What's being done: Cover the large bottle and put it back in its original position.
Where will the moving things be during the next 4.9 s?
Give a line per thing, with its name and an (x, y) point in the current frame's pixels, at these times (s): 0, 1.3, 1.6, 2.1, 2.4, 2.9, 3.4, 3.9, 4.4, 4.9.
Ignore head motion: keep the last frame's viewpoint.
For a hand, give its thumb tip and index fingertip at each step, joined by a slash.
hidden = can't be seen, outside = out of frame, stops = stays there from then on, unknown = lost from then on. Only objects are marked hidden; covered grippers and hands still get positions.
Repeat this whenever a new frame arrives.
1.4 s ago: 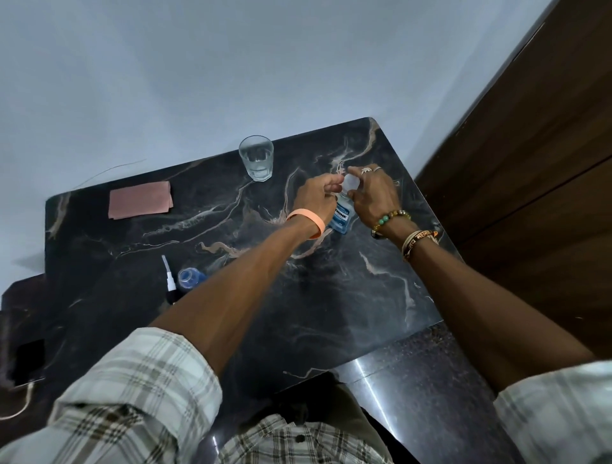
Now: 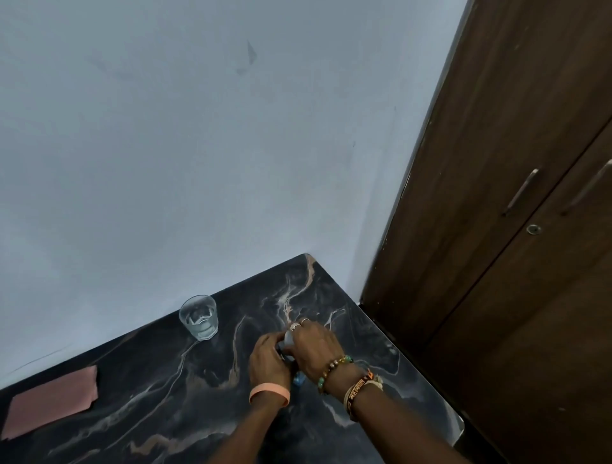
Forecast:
left hand: (290, 355)/(290, 337) (286, 346)/(283, 333) (282, 343)/(280, 334) (283, 345)/(283, 336) (278, 337)/(282, 335) (283, 342)/(284, 334) (285, 342)/(282, 331) (285, 356)/(279, 335) (287, 350)/(282, 336) (286, 349)/(281, 333)
right hand: (285, 343)/(290, 334) (285, 341)/(283, 323) (287, 345)/(280, 324) (285, 342)/(282, 326) (286, 340)/(281, 322) (284, 339)/(283, 328) (284, 341)/(284, 331) (285, 346)/(281, 331) (285, 343)/(285, 330) (284, 343)/(287, 328)

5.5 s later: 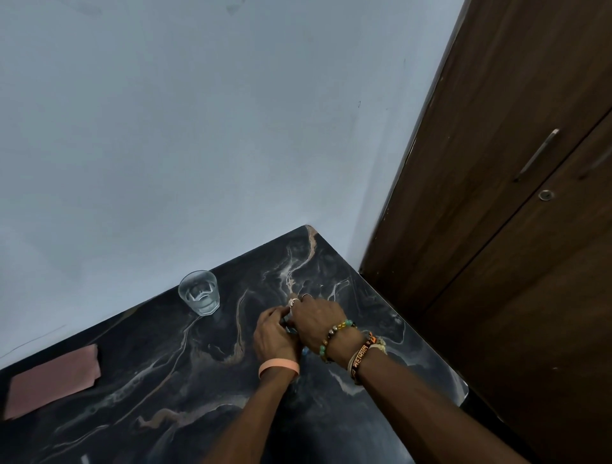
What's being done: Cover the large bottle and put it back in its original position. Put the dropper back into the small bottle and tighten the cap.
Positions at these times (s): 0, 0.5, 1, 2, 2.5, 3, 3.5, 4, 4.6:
large blue mouthwash bottle: (294, 334) (293, 333) (294, 330) (292, 323) (291, 287) (277, 261) (276, 267) stops
translucent white bottle cap: hidden hidden (292, 313) (299, 306) (299, 272) (280, 245) stops
left hand: (294, 324)/(288, 309) (295, 324)/(288, 309) (297, 324)/(290, 310) (299, 339)/(278, 306) (297, 306)/(277, 271) (281, 286)/(269, 259) (246, 286)/(242, 267) outside outside
right hand: (289, 318)/(292, 303) (288, 316)/(294, 304) (285, 314)/(295, 306) (288, 337)/(299, 310) (288, 299)/(295, 283) (274, 269)/(282, 258) (274, 245)/(299, 219) (44, 406)/(48, 379) outside

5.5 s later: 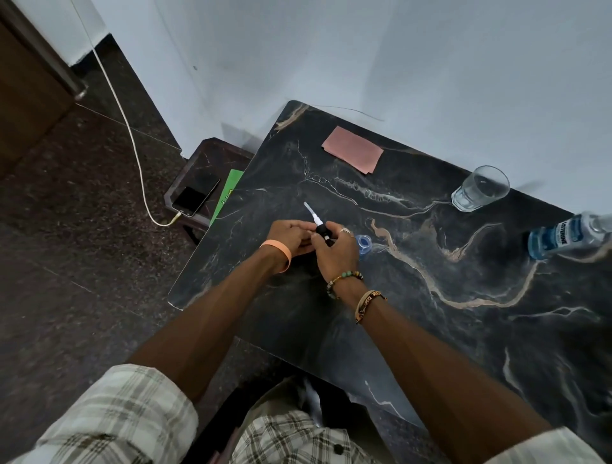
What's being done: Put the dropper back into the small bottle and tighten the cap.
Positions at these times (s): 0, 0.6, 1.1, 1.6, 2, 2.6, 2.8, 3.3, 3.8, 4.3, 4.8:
black pump head with white tube: (321, 227) (406, 178) (416, 221) (406, 234) (382, 234) (364, 235) (362, 236) (366, 237) (370, 241) (367, 239) (364, 241)
small blue bottle: (363, 245) (363, 245) (359, 244) (359, 244) (360, 245) (356, 244) (355, 243) (354, 244) (353, 246) (350, 244) (349, 243)
left hand: (308, 238)/(317, 231) (375, 215)/(386, 193) (373, 265)/(363, 227) (367, 257)/(362, 236) (368, 257)/(362, 236) (367, 255)/(362, 238) (364, 253)/(358, 236) (361, 253)/(363, 236) (355, 248)/(364, 235) (352, 246)/(365, 234) (353, 245)/(360, 235)
right hand: (317, 236)/(327, 225) (408, 189)/(422, 179) (423, 236)/(433, 221) (407, 249)/(414, 236) (384, 251)/(384, 234) (359, 248)/(363, 229) (358, 249)/(362, 231) (358, 253)/(374, 205) (357, 245)/(363, 234) stops

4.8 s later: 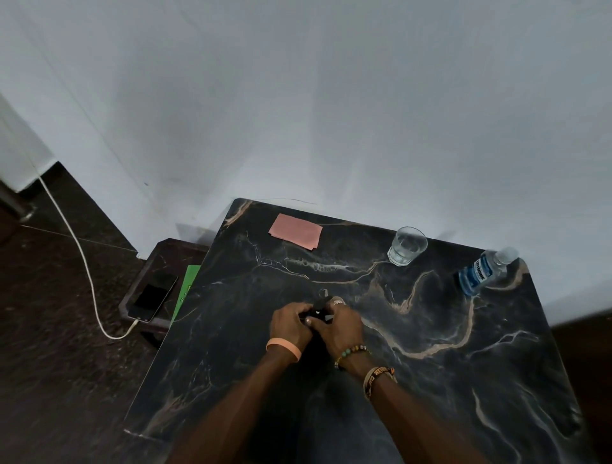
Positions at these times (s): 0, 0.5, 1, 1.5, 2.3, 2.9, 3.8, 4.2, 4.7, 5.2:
left hand: (308, 320)/(313, 309) (310, 322)/(313, 308) (312, 323)/(313, 316) (313, 324)/(314, 310) (317, 327)/(315, 311) (314, 324)/(315, 313) (316, 326)/(316, 311) stops

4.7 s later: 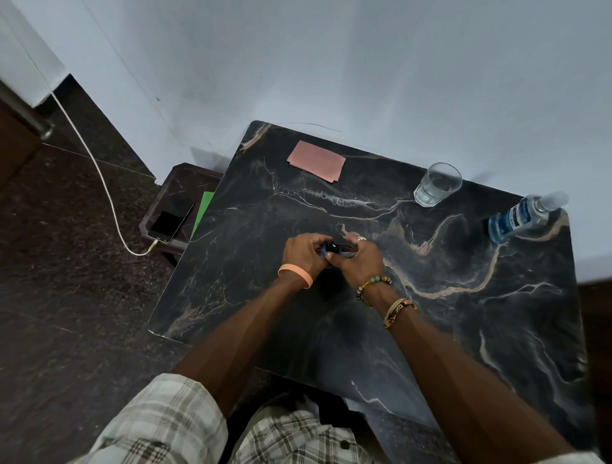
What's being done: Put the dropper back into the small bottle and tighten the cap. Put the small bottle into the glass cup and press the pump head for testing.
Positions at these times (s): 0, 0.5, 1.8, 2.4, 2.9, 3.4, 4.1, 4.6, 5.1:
left hand: (331, 257)/(331, 242) (332, 260)/(329, 241) (334, 259)/(335, 244) (333, 259)/(333, 244) (334, 259)/(334, 243) (337, 263)/(331, 242) (328, 246)/(322, 212) (412, 184)/(415, 158) (444, 208)/(426, 169)
right hand: (327, 255)/(335, 243) (325, 253)/(337, 240) (327, 252)/(333, 244) (329, 250)/(335, 244) (328, 251)/(339, 245) (339, 270)/(334, 255) (400, 262)/(398, 237) (466, 211)/(500, 189) (433, 200)/(471, 177)

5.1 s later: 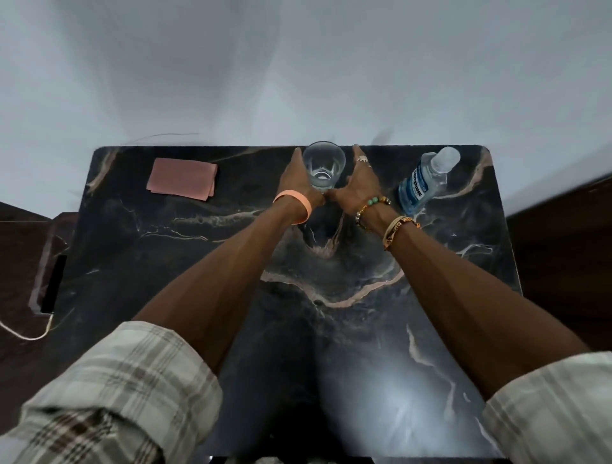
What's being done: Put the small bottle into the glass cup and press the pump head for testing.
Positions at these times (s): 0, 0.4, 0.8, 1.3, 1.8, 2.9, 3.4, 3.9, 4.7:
black pump head with white tube: (193, 303) (193, 303) (193, 303) (193, 303) (193, 303) (204, 297) (224, 277) (407, 258) (545, 321)
small blue bottle: (210, 303) (210, 303) (210, 303) (210, 303) (210, 303) (212, 307) (222, 298) (385, 289) (453, 339)
clear drinking glass: (324, 166) (328, 175) (332, 229) (315, 285) (309, 294) (303, 289) stops
left hand: (332, 198)/(302, 155) (328, 193)/(311, 164) (329, 247)/(325, 223) (313, 301)/(309, 274) (282, 317)/(290, 277) (189, 335)/(202, 305) (229, 322)/(216, 288) (365, 346)/(359, 276) (406, 410)/(414, 336)
right hand: (316, 193)/(357, 147) (315, 195)/(345, 159) (316, 251)/(349, 211) (299, 309)/(325, 270) (305, 302)/(334, 254) (199, 333)/(209, 297) (202, 309)/(220, 287) (335, 281)/(388, 227) (423, 312)/outside

